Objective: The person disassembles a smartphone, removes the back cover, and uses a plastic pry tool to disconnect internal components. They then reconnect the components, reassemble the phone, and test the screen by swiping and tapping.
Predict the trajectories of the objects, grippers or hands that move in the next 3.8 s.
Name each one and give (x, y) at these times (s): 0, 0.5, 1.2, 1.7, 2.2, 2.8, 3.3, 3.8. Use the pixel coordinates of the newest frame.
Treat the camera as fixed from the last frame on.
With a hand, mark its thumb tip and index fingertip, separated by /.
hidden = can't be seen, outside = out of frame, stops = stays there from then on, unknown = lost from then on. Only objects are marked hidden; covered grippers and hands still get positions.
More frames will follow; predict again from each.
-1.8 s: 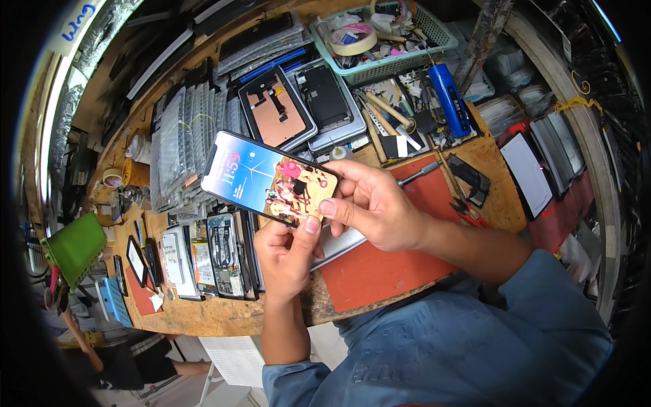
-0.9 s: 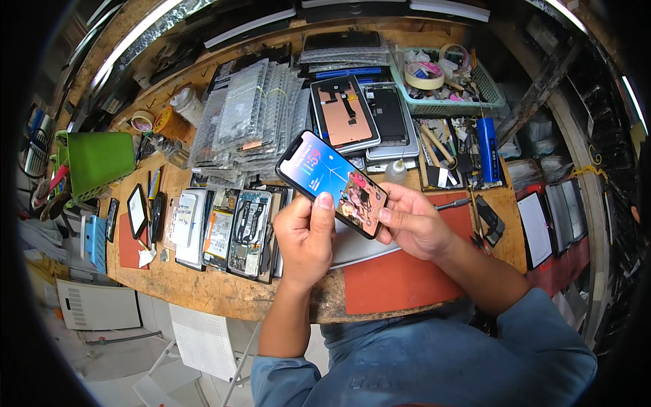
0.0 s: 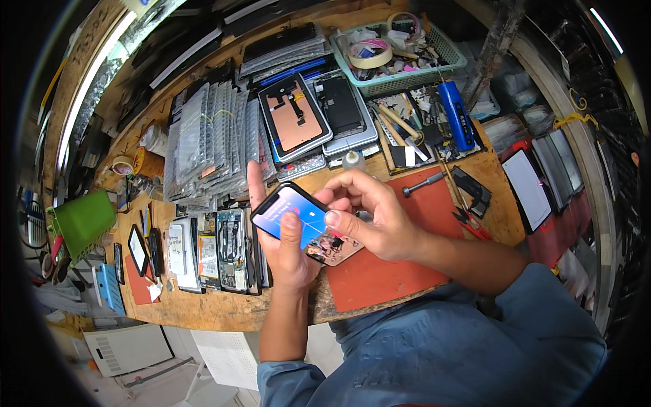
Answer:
smartphone with exposed back: (307, 224) (340, 237) (288, 217) (273, 220) (333, 232) (370, 276) (362, 305) (370, 301)
left hand: (288, 214)/(252, 168) (346, 219)/(305, 166) (211, 232)/(220, 173) (250, 203)/(227, 171) (351, 219)/(292, 164) (394, 316)/(299, 321) (401, 319)/(362, 333) (408, 327)/(371, 316)
right hand: (327, 220)/(325, 195) (330, 205)/(352, 208) (312, 254)/(324, 191) (325, 227)/(319, 221) (334, 191)/(332, 190) (407, 294)/(415, 278) (392, 237)/(396, 236) (394, 194)/(398, 191)

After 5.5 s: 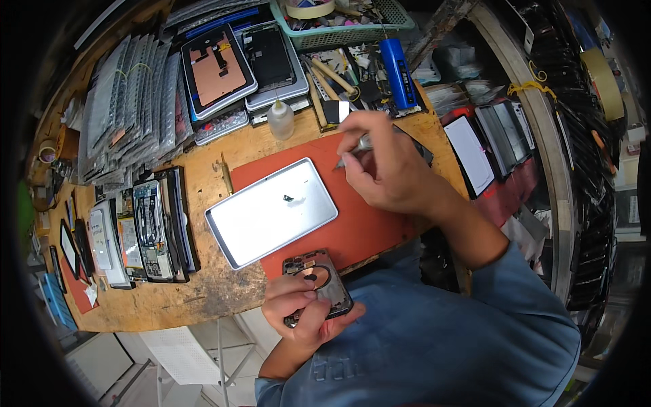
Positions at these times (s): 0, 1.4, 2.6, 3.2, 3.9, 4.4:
smartphone with exposed back: (316, 288) (302, 268) (333, 228) (317, 282) stops
gray precision screwdriver: (357, 149) hidden (372, 202) hidden hidden hidden
left hand: (368, 306)/(329, 305) (316, 267)/(292, 256) (356, 224)/(324, 187) (341, 294)/(322, 308) (347, 293)/(322, 304) (328, 281)/(309, 286)
right hand: (346, 157)/(346, 140) (313, 178)/(316, 168) (361, 221)/(359, 202) (297, 195)/(295, 192) (297, 209)/(299, 204) (310, 185)/(313, 180)

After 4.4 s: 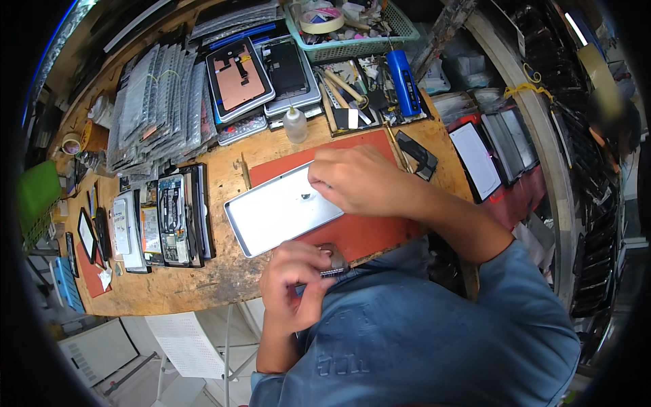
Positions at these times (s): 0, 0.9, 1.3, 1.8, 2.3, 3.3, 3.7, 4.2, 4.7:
smartphone with exposed back: (323, 268) (312, 234) (324, 228) (329, 226) (316, 229) (307, 229) stops
gray precision screwdriver: hidden (356, 203) (368, 194) (376, 167) (382, 144) (308, 168) (304, 191) (296, 192) (298, 195)
left hand: (332, 271)/(314, 273) (329, 223)/(310, 214) (340, 215)/(317, 198) (347, 214)/(327, 196) (326, 219)/(316, 212) (317, 216)/(309, 210) (315, 215)/(307, 208) stops
right hand: (322, 186)/(325, 181) (340, 213)/(341, 205) (350, 210)/(351, 200) (360, 216)/(363, 202) (351, 140)/(355, 137) (306, 168)/(264, 147) (302, 171)/(298, 154) (275, 190)/(251, 160) (297, 177)/(305, 153)

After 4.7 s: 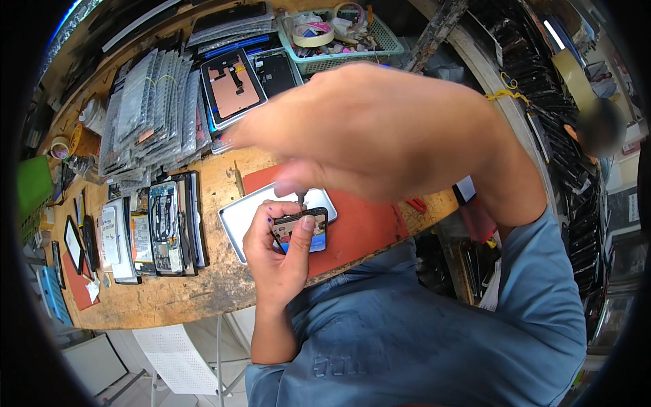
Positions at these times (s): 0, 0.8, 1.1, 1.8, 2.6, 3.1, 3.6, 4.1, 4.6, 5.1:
smartphone with exposed back: (300, 230) (302, 232) (303, 233) (303, 232) (302, 232) (301, 231) (304, 230) (301, 232) (323, 283) (308, 261)
gray precision screwdriver: (301, 193) (296, 183) (290, 189) (286, 191) (284, 200) (288, 186) (289, 193) (299, 177) hidden hidden
shallow silver metal tray: (277, 214) (277, 214) (277, 214) (277, 214) (277, 214) (277, 214) (277, 214) (277, 214) (276, 218) (244, 184)
left hand: (310, 216)/(298, 212) (292, 223)/(290, 212) (294, 223)/(291, 214) (295, 222)/(292, 213) (294, 222)/(288, 212) (295, 221)/(289, 213) (297, 220)/(292, 210) (294, 223)/(288, 214) (346, 307)/(340, 310) (339, 293)/(343, 295)
right hand: (300, 176)/(307, 154) (285, 165)/(267, 153) (283, 173)/(254, 161) (285, 177)/(270, 165) (262, 184)/(280, 160) (260, 187)/(281, 163) (262, 190)/(285, 166) (275, 148)/(270, 140) (330, 222)/(302, 175) (300, 220)/(293, 177)

